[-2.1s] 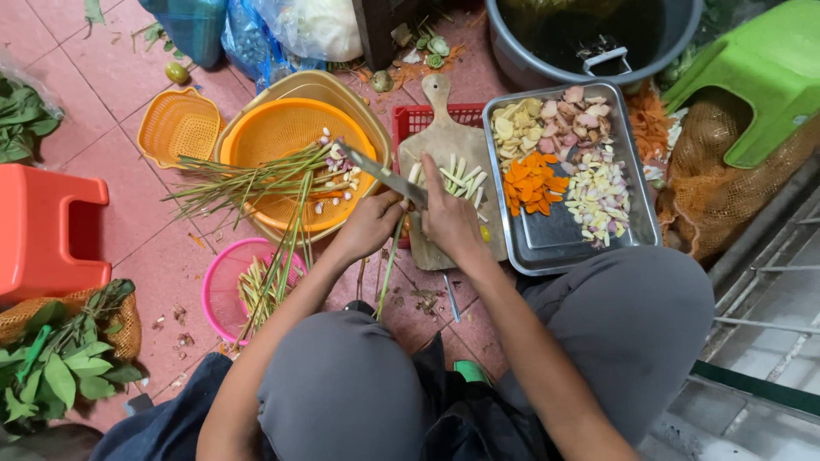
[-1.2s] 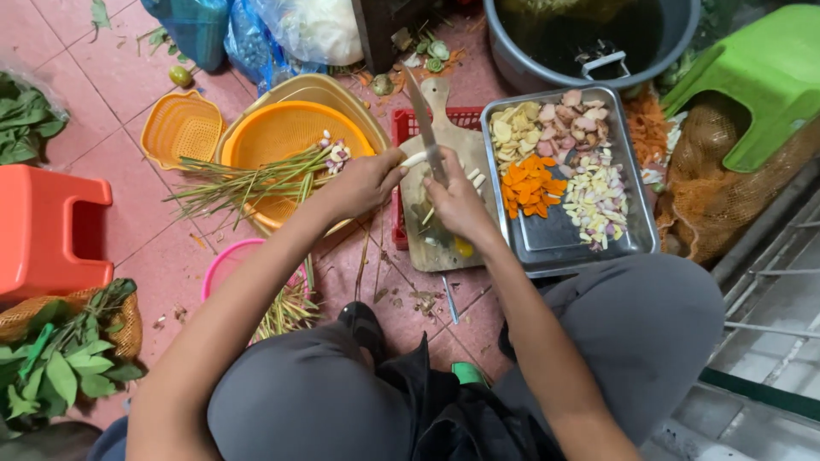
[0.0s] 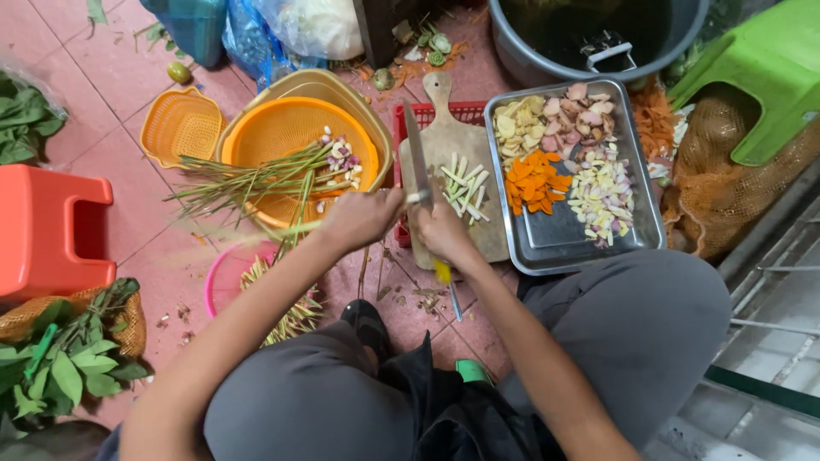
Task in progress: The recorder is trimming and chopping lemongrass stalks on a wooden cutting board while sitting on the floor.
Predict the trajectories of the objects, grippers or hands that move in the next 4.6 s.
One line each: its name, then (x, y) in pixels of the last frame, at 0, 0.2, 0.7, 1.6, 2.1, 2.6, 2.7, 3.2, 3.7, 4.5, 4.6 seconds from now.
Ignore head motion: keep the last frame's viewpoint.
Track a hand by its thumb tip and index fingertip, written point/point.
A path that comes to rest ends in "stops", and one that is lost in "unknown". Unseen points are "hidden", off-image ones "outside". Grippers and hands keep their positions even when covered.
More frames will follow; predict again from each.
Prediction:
knife with yellow handle: (423, 187) (425, 179) (427, 192) (422, 199) (430, 202) (442, 221) (426, 253) (490, 150) (447, 180) (448, 184) (445, 196)
lemongrass stalk: (320, 224) (332, 227) (289, 193) (278, 209) (291, 199) (311, 182) (313, 176) (390, 243) (383, 197) (348, 217) (306, 225)
left hand: (401, 204)/(396, 197) (411, 196)/(410, 207) (404, 211)/(403, 204) (404, 210)/(401, 205) (404, 216)/(403, 208) (333, 113)/(346, 111) (307, 93)/(325, 80) (444, 181)/(450, 201) (423, 184)/(417, 190) (427, 198)/(423, 197) (404, 166)/(401, 154)
right hand: (418, 207)/(420, 203) (425, 201)/(426, 180) (421, 209)/(420, 204) (423, 208)/(426, 190) (415, 217)/(420, 225) (431, 244)/(431, 240) (415, 268)/(413, 252) (462, 161)/(453, 171) (448, 195)/(469, 152) (440, 189)/(455, 176) (441, 196)/(460, 177)

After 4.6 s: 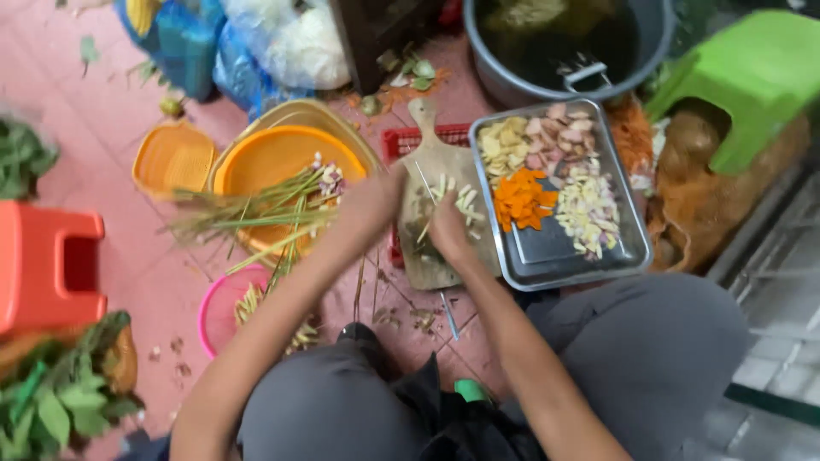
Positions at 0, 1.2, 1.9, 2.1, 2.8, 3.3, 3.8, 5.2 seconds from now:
knife with yellow handle: (436, 205) (449, 176) (384, 200) (381, 203) (446, 202) (398, 227) (437, 248) (435, 237)
lemongrass stalk with green leaves: hidden hidden (346, 244) (346, 245) (316, 261) (332, 262) (328, 269) (344, 290)
left hand: (391, 177)/(388, 165) (289, 217)/(288, 216) (341, 267)/(334, 256) (350, 251)/(343, 237) (315, 256)/(327, 255) (343, 255)/(351, 242) (378, 238)/(374, 239) (409, 249)/(402, 251)
right hand: (432, 205)/(449, 186) (434, 192)/(446, 176) (358, 212)/(371, 225) (356, 217)/(368, 233) (434, 202)/(438, 214) (397, 234)/(399, 208) (453, 271)/(454, 262) (440, 251)/(448, 248)

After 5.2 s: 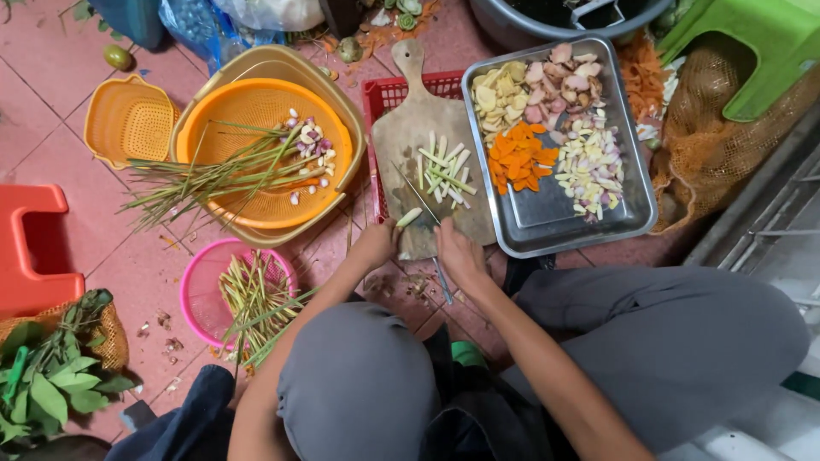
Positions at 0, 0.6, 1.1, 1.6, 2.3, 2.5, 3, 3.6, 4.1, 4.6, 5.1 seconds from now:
knife with yellow handle: (429, 214) (422, 214) (421, 214) (412, 209) (411, 217) (377, 194) (363, 190) (244, 288) (361, 179) (430, 226) (425, 221)
lemongrass stalk with green leaves: (336, 275) (333, 273) (338, 272) (330, 280) (301, 257) (310, 234) (199, 233) outside (241, 286) (342, 242) (340, 239)
left hand: (401, 227)/(395, 229) (390, 242)/(388, 238) (391, 241)/(390, 238) (401, 243)/(392, 232) (318, 204)/(327, 195) (308, 166)/(311, 159) (193, 180)/(197, 176) outside (293, 231)/(292, 217) (396, 219)/(386, 220) (396, 217)/(386, 214)
right hand: (435, 230)/(444, 226) (428, 232)/(439, 235) (427, 231)/(437, 234) (424, 228)/(431, 227) (409, 237)/(412, 218) (353, 222)/(368, 207) (343, 217)/(356, 216) (251, 304)/(255, 294) (362, 193)/(368, 180) (438, 242)/(446, 241) (437, 238)/(440, 237)

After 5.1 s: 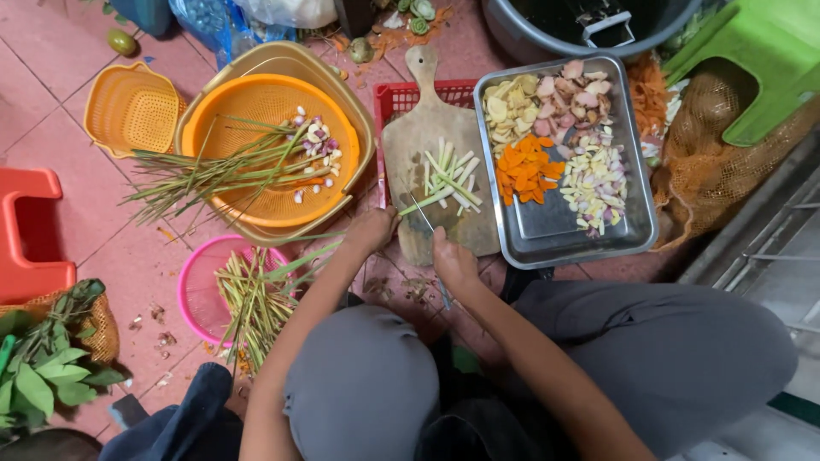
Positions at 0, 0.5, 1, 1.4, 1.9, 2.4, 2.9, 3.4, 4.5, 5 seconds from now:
knife with yellow handle: (429, 225) (426, 220) (417, 222) (445, 181) (424, 218) (442, 209) (517, 186) (507, 197) (485, 192) (474, 200)
lemongrass stalk with green leaves: (346, 239) (348, 247) (344, 261) (285, 300) (267, 344) (203, 333) (219, 305) (219, 305) hidden hidden
left hand: (401, 220)/(391, 216) (391, 219)/(390, 217) (398, 227)/(398, 240) (329, 253)/(324, 247) (298, 285)/(295, 282) (210, 260)/(210, 264) (407, 218)/(400, 207) (418, 203)/(414, 183) (292, 185)/(292, 182) (295, 161)/(296, 156)
right hand: (440, 244)/(443, 242) (431, 238)/(441, 238) (433, 239)/(433, 238) (437, 201)/(445, 196) (432, 231)/(434, 218) (435, 228)/(441, 220) (506, 203)/(526, 183) (497, 208)/(515, 191) (474, 210)/(487, 201) (462, 213)/(473, 204)

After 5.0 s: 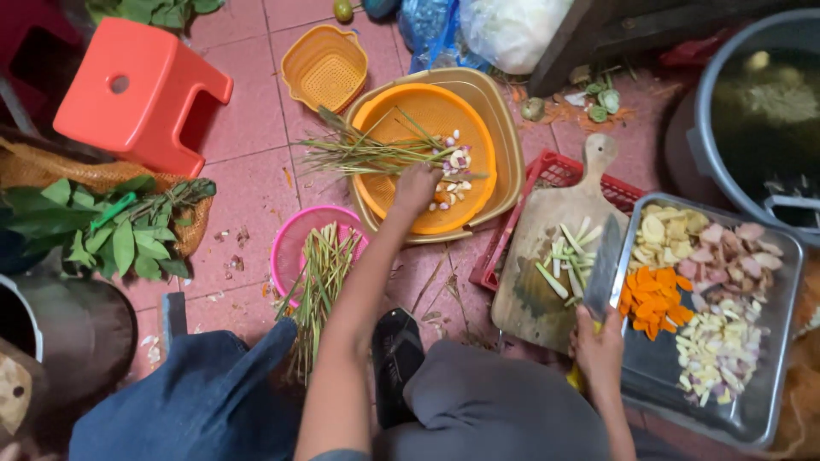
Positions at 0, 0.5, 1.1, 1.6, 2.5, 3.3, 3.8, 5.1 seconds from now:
knife with yellow handle: (596, 301) (561, 239) (534, 257) (475, 267) (497, 272) (551, 315) (539, 308) (534, 300)
lemongrass stalk: (429, 166) (498, 202) (498, 240) (425, 259) (446, 270) (419, 295) stops
left hand: (435, 178)/(437, 174) (495, 213)/(505, 193) (286, 254)/(282, 259) (370, 221)/(358, 194) (399, 232)/(402, 205) (510, 294)/(497, 290) (507, 292)/(500, 289) (504, 290)/(497, 289)
right hand: (577, 308)/(590, 304) (512, 258)/(528, 239) (511, 276)/(516, 281) (459, 291)/(464, 289) (490, 285)/(502, 277) (550, 339)/(561, 336) (535, 328)/(545, 336) (529, 318)/(538, 314)

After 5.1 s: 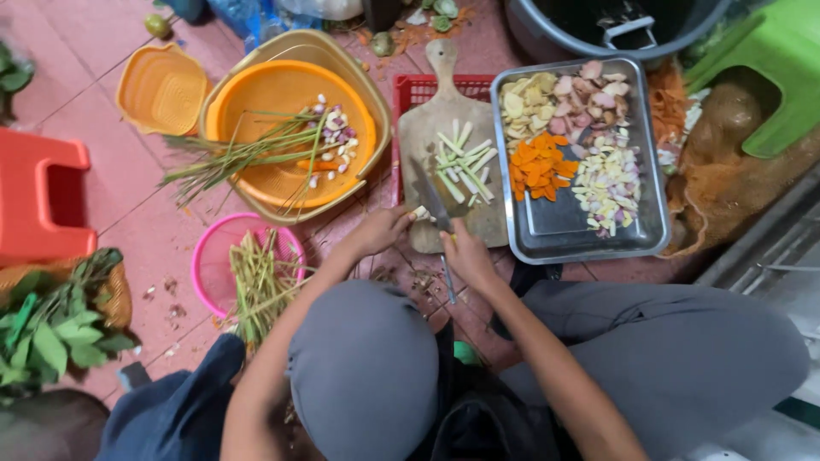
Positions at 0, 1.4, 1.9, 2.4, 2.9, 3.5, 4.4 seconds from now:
knife with yellow handle: (441, 215) (484, 123) (371, 174) (326, 165) (325, 176) (400, 138) (439, 172)
lemongrass stalk: (346, 254) (342, 195) (315, 198) (301, 214) (281, 219) (256, 256) hidden
left hand: (412, 218)/(409, 221) (326, 215)/(330, 209) (319, 208)/(323, 196) (324, 194)/(326, 196) (313, 197)/(310, 197) (282, 205)/(286, 203) (349, 272)/(361, 271)
right hand: (443, 232)/(451, 226) (464, 158)/(463, 148) (366, 183)/(371, 148) (328, 185)/(322, 155) (334, 197)/(315, 158) (404, 156)/(415, 138) (443, 190)/(431, 149)

